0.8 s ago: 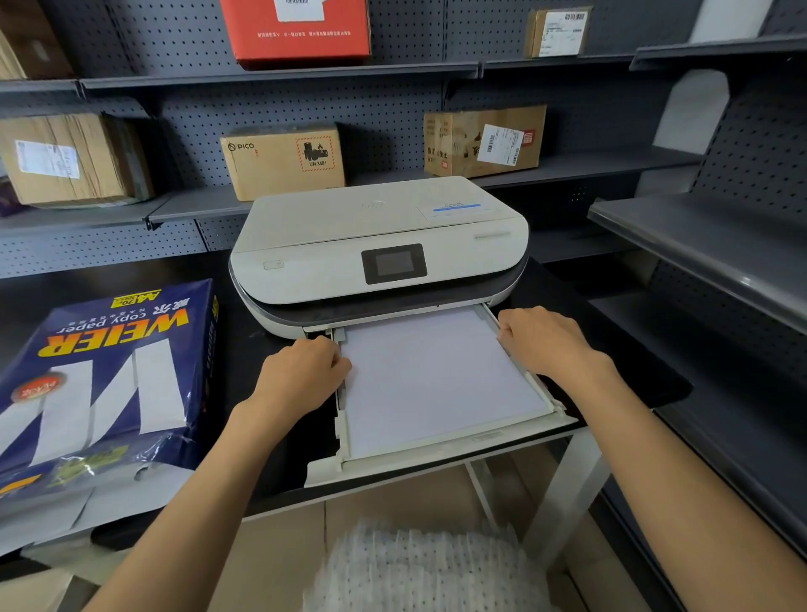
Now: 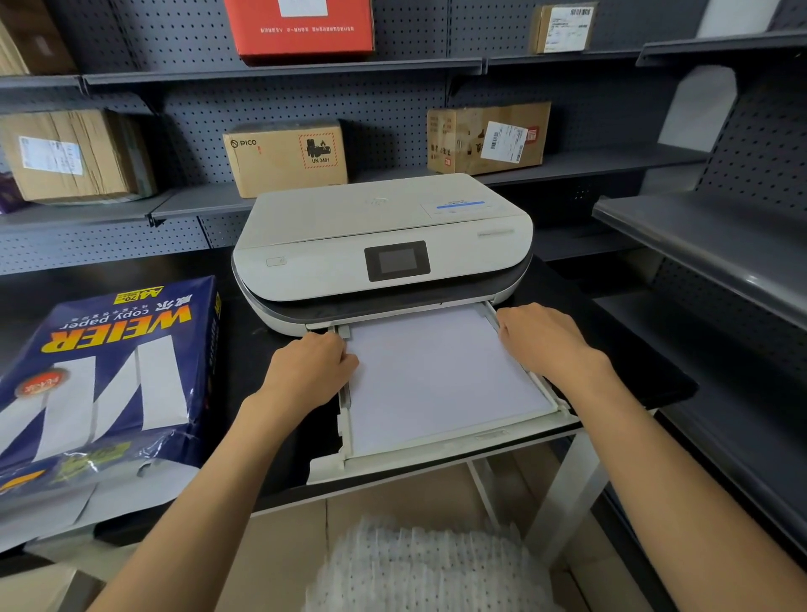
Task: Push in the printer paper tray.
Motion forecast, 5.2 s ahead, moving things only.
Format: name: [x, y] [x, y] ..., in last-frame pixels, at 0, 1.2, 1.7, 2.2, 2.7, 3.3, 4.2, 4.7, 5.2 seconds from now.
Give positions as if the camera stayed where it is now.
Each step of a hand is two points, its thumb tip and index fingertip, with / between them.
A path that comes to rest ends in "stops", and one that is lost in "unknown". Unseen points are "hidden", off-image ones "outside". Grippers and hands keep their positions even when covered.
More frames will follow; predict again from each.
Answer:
white printer paper tray with paper: [441, 389] [435, 391] [433, 388] [432, 383] [430, 371] [424, 353] [418, 337] [409, 330] [403, 325]
left hand: [340, 351]/[326, 366] [351, 382]/[364, 378] [388, 475]/[387, 447] [384, 446]/[383, 443] [380, 426]/[380, 424] [376, 396]/[379, 393] [362, 355]/[377, 349] [352, 346]/[373, 337] [359, 337]/[373, 328]
right hand: [519, 319]/[514, 331] [483, 359]/[476, 348] [454, 473]/[445, 429] [457, 435]/[455, 425] [450, 414]/[449, 410] [442, 385]/[438, 383] [431, 350]/[426, 346] [426, 337]/[423, 335] [427, 334]/[428, 309]

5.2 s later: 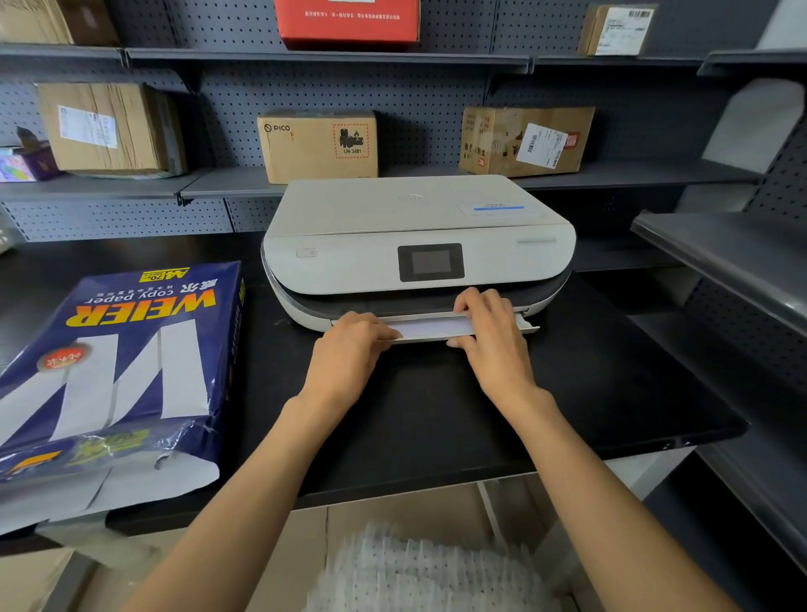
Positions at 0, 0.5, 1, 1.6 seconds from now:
left hand: [385, 339]/[400, 330] [373, 332]/[389, 308] stops
right hand: [455, 342]/[459, 315] [448, 326]/[460, 300] stops

